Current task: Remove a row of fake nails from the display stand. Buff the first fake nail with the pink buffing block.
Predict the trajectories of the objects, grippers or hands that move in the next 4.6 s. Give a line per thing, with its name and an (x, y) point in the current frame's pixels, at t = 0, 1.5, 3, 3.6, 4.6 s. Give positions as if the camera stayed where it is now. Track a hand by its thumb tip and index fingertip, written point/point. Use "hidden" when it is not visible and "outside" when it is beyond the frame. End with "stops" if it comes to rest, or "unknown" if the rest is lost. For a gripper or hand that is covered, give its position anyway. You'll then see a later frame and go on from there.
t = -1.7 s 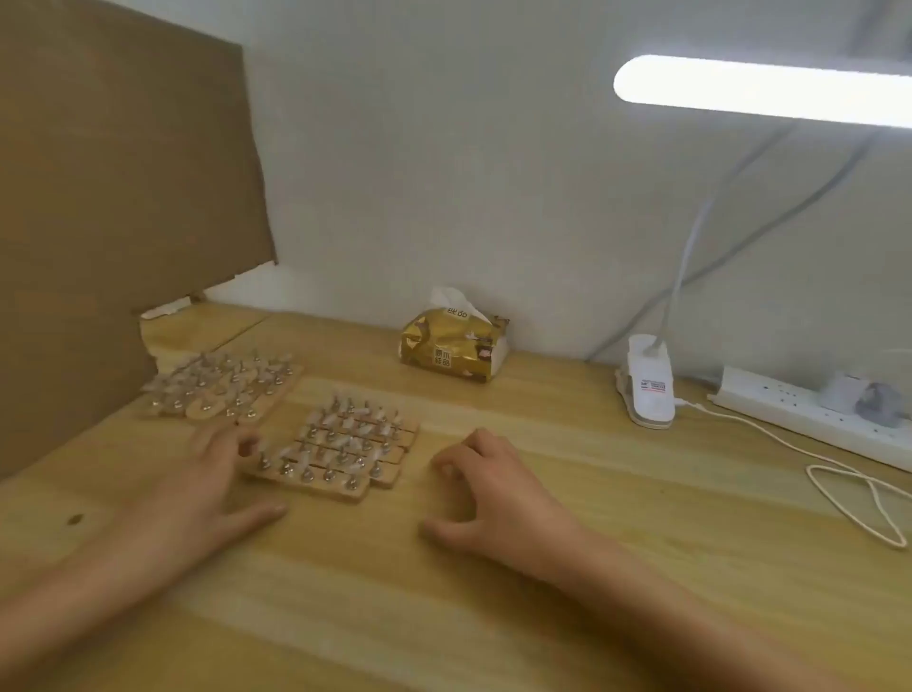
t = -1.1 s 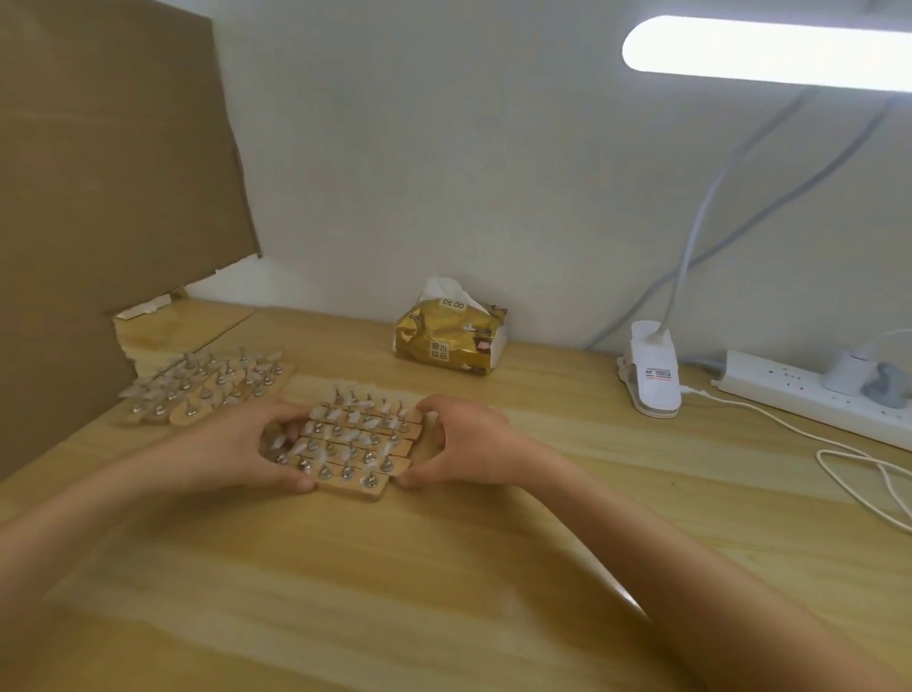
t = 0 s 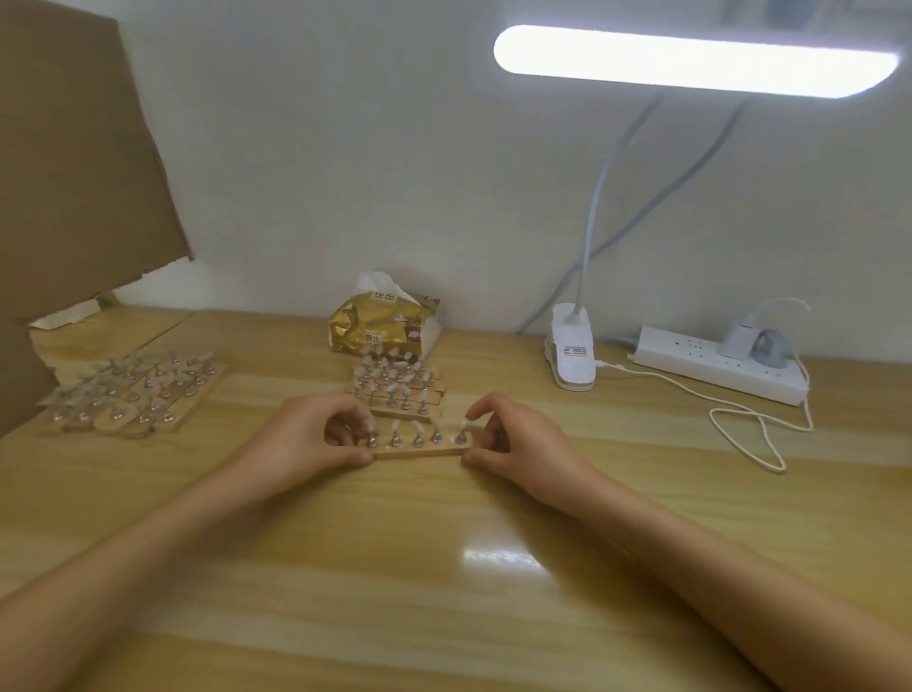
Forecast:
single wooden strip of fake nails: (419, 445) (626, 492) (585, 466) stops
fake nail on metal peg: (372, 435) (575, 464) (568, 447) (552, 474) (576, 477)
pink buffing block: hidden (651, 430) (666, 408) (687, 497) (600, 489)
left hand: (369, 465)/(370, 439) (571, 481)/(576, 469) (571, 456)/(572, 460) (544, 484)/(553, 488) (572, 489)/(577, 496)
right hand: (459, 453)/(464, 422) (639, 428)/(638, 423) (661, 416)/(672, 404) (675, 503)/(666, 481) (596, 496)/(596, 477)

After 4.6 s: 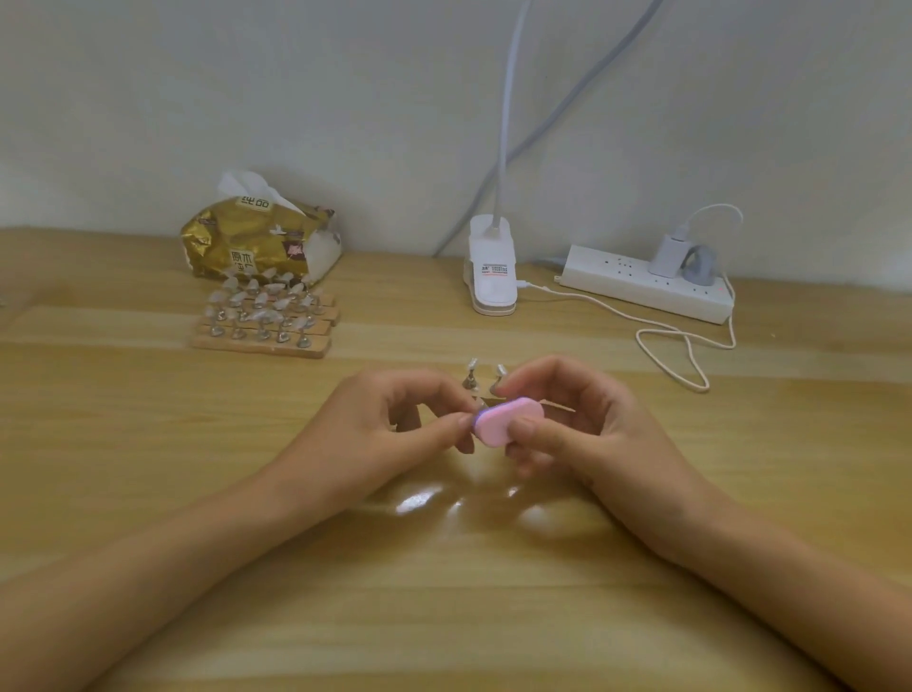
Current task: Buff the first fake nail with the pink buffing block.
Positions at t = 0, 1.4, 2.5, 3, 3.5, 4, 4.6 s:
fake nail on metal peg: (477, 408) hidden hidden (490, 424) (484, 422) stops
pink buffing block: (507, 421) (501, 429) (499, 437) (518, 407) (510, 416) (490, 453) (508, 413)
left hand: (475, 424)/(481, 431) (481, 441)/(493, 455) (489, 443)/(505, 449) (480, 434)/(495, 442) (483, 433)/(496, 444) (480, 429)/(490, 443) (481, 433)/(486, 444)
right hand: (501, 430)/(504, 407) (498, 422)/(517, 414) (506, 422)/(518, 419) (510, 414)/(535, 405) (513, 415)/(529, 411) (496, 426)/(514, 420) (513, 414)/(534, 410)

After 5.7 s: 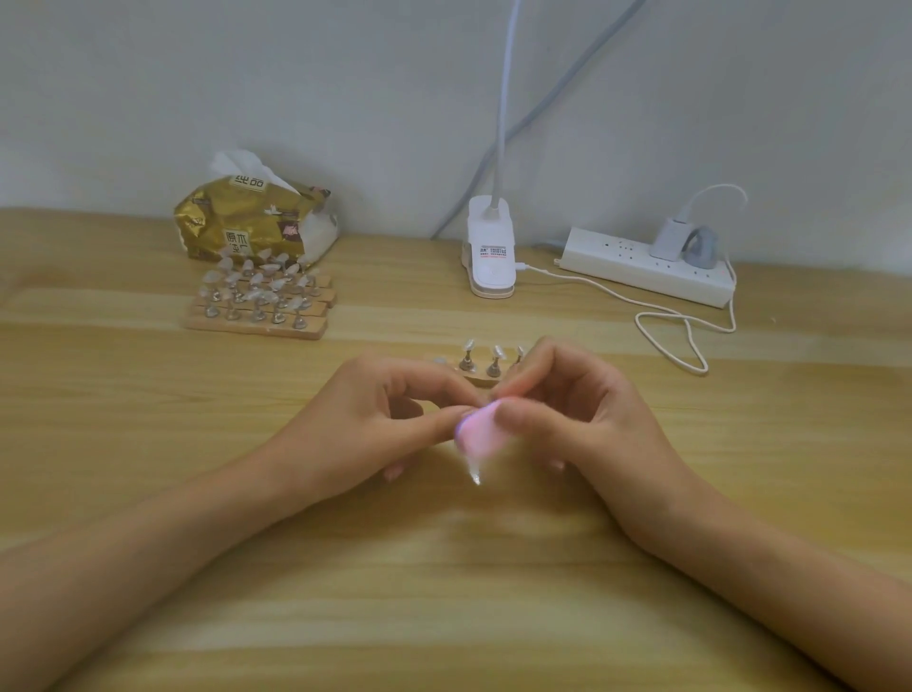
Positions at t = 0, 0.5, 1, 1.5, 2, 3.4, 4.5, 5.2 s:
pink buffing block: (483, 428) (486, 421) (513, 380) (506, 387) (481, 430) (499, 386) (490, 400) (485, 410)
right hand: (492, 404)/(520, 398) (487, 401)/(522, 399) (514, 378)/(545, 385) (502, 377)/(538, 388) (489, 404)/(515, 405) (504, 380)/(527, 387) (497, 384)/(523, 389) (493, 391)/(526, 391)

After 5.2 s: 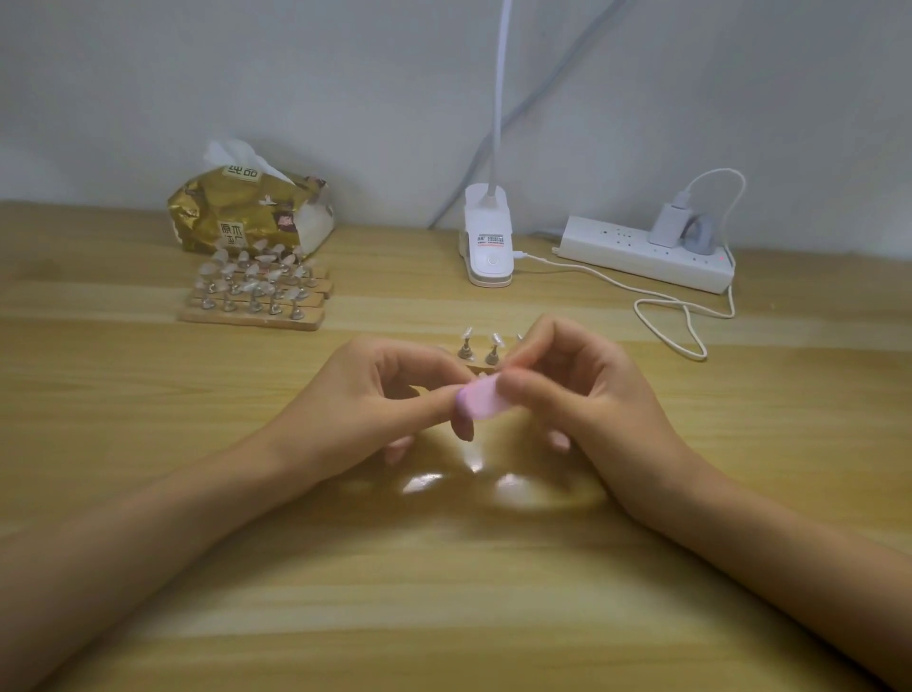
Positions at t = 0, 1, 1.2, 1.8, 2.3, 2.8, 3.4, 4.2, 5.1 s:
fake nail on metal peg: hidden (489, 405) (489, 404) (487, 401) (476, 372) (479, 386) (483, 392) (489, 400) hidden
pink buffing block: (484, 397) (498, 382) (502, 375) (496, 377) (535, 343) (507, 378) (486, 409) (505, 375) (490, 393)
left hand: (484, 399)/(487, 410) (484, 408)/(488, 419) (485, 407)/(490, 419) (483, 405)/(493, 417) (488, 375)/(491, 390) (477, 398)/(474, 396) (489, 413)/(475, 412) (486, 411)/(470, 412) (477, 408)/(469, 420)
right hand: (493, 377)/(525, 376) (502, 371)/(525, 375) (508, 366)/(532, 373) (487, 374)/(529, 377) (553, 331)/(565, 341) (507, 372)/(534, 366) (490, 393)/(522, 387) (498, 376)/(534, 376) (491, 379)/(528, 379)

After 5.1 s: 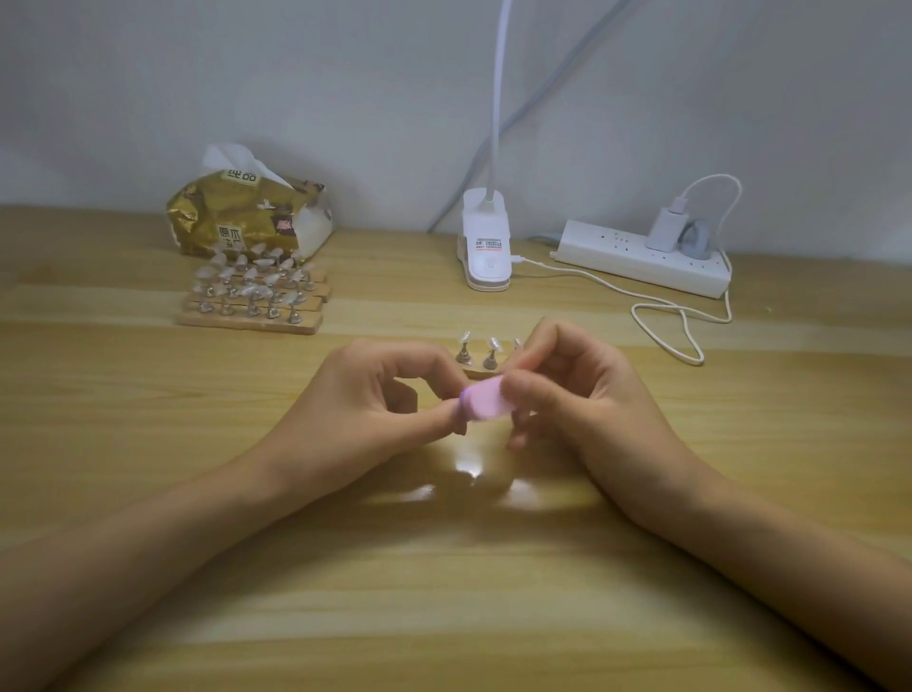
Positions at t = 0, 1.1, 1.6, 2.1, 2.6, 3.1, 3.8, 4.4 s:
pink buffing block: (487, 398) (485, 403) (480, 415) (479, 418) (484, 408) (487, 403) (488, 403) (495, 390)
left hand: (475, 413)/(466, 425) (491, 416)/(472, 416) (487, 413)/(475, 416) (484, 411)/(482, 415) (482, 410)/(483, 419) (488, 416)/(485, 422) (486, 408)/(480, 414) (481, 396)/(479, 406)

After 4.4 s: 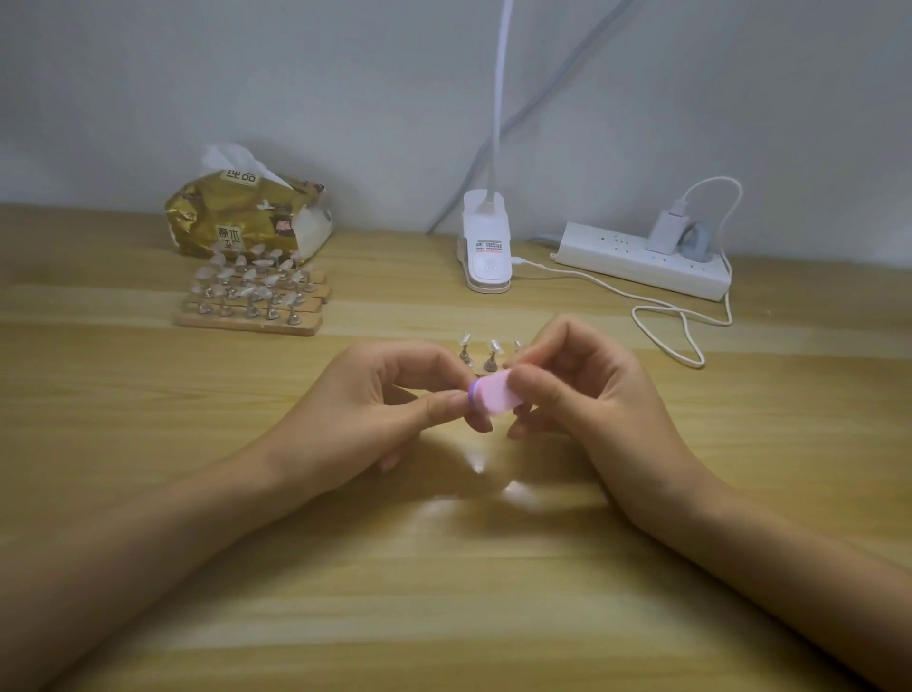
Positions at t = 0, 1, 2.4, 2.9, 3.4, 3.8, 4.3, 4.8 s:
pink buffing block: (496, 392) (489, 407) (495, 403) (511, 370) (519, 365) (496, 381) (489, 396) (493, 392)
right hand: (492, 379)/(523, 381) (489, 381)/(521, 384) (492, 378)/(532, 380) (508, 358)/(554, 363) (508, 359)/(548, 358) (494, 365)/(534, 365) (493, 379)/(524, 379) (490, 378)/(524, 377)

